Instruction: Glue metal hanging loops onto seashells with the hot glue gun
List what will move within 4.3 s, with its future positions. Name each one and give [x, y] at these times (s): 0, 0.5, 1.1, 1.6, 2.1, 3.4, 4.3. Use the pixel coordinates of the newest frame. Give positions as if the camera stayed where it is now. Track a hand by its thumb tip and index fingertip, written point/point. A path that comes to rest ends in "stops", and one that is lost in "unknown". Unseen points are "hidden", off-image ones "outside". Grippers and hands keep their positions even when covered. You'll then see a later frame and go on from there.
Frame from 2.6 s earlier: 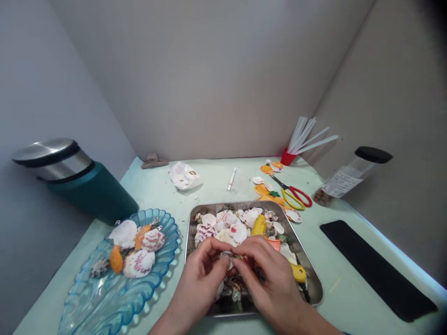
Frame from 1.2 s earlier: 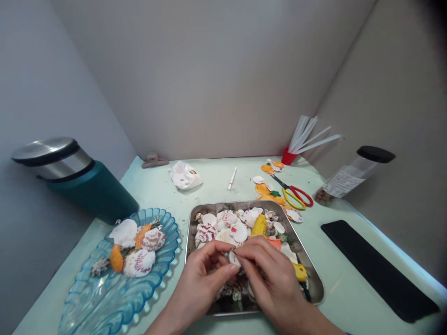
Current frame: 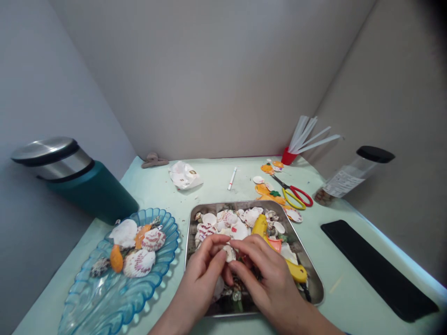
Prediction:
right hand: [237, 261]/[228, 246] [234, 264]/[225, 251] [233, 267]/[223, 252] [232, 269]/[223, 251] [238, 266]/[230, 267] [237, 267]/[225, 249] [235, 269]/[224, 251]

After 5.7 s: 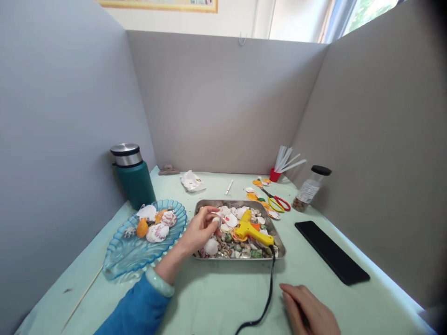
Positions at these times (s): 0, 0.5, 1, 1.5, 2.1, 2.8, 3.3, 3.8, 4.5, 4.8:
small white-gray seashell: [217, 221] [232, 231] [236, 238] [235, 231] [241, 226] [239, 219] [241, 224] [239, 222] [247, 223] [246, 224]
left hand: [222, 219]/[220, 213] [235, 233]/[237, 225] [239, 237]/[238, 231] [238, 230]/[236, 227] [245, 223]/[240, 220] [244, 221]/[240, 214] [241, 225]/[239, 217] [241, 225]/[240, 217] [246, 226]/[244, 216] [244, 229]/[242, 217]

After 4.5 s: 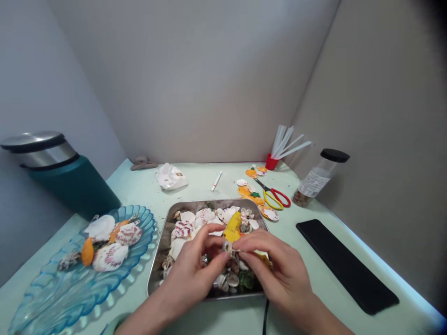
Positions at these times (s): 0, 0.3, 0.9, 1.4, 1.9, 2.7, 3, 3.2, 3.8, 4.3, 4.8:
small white-gray seashell: [228, 248] [227, 248] [224, 250] [225, 245] [225, 245] [224, 240] stops
left hand: [228, 251]/[227, 232] [226, 254]/[225, 232] [228, 256]/[229, 234] [226, 247]/[225, 230] [226, 245]/[225, 229] [222, 237]/[220, 226] [224, 237]/[224, 229] [223, 237]/[224, 230] [223, 248]/[225, 229] [224, 244]/[223, 223] [225, 237]/[223, 226]
right hand: [247, 253]/[240, 254] [241, 261]/[232, 260] [239, 254]/[235, 255] [280, 217]/[279, 217] [269, 229]/[267, 229] [234, 242]/[232, 250] [231, 242]/[234, 247] [234, 243]/[230, 248] [237, 246]/[231, 239] [236, 246]/[227, 239] [231, 248]/[227, 246]

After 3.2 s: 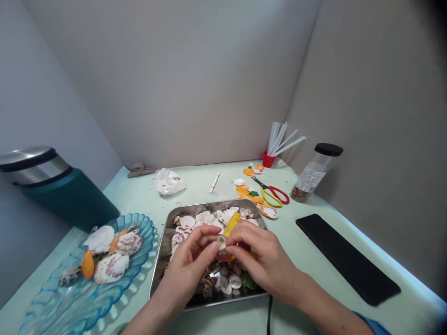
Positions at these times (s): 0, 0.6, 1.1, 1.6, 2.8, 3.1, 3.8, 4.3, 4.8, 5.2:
small white-gray seashell: [221, 244] [221, 244] [220, 244] [223, 242] [225, 257] [225, 259] [225, 257] [228, 253] [226, 257] [225, 257]
left hand: [221, 241]/[222, 233] [221, 253]/[222, 233] [222, 249]/[220, 227] [222, 241]/[221, 230] [225, 251]/[223, 232] stops
right hand: [232, 246]/[229, 252] [235, 250]/[228, 243] [234, 249]/[224, 243] [229, 252]/[225, 250] [224, 264]/[215, 243] [224, 262]/[213, 246] [222, 263]/[212, 246] [222, 263]/[218, 245] [222, 266]/[213, 245] [224, 262]/[213, 246]

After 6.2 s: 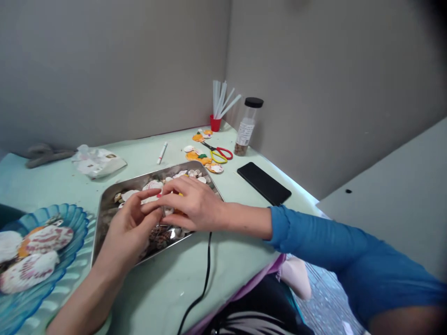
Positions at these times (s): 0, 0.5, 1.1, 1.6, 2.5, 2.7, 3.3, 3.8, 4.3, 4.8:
right hand: [160, 219]/[158, 205] [156, 214]/[149, 200] [167, 212]/[158, 205] [165, 213]/[160, 204] [167, 213]/[160, 203] [166, 214]/[157, 202] [164, 217]/[156, 204] [164, 220]/[153, 207] stops

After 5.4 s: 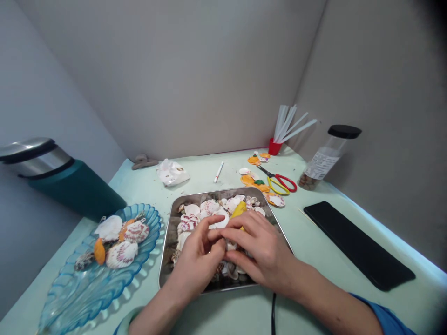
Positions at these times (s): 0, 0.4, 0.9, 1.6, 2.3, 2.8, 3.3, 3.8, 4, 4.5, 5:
right hand: [228, 249]/[219, 237] [228, 248]/[221, 234] [227, 248]/[225, 235] [226, 253]/[223, 233] [230, 247]/[219, 233] [229, 247]/[220, 232] [235, 241]/[221, 231] [238, 236]/[224, 232] [238, 237]/[225, 234] [238, 237]/[223, 232] [238, 237]/[229, 239]

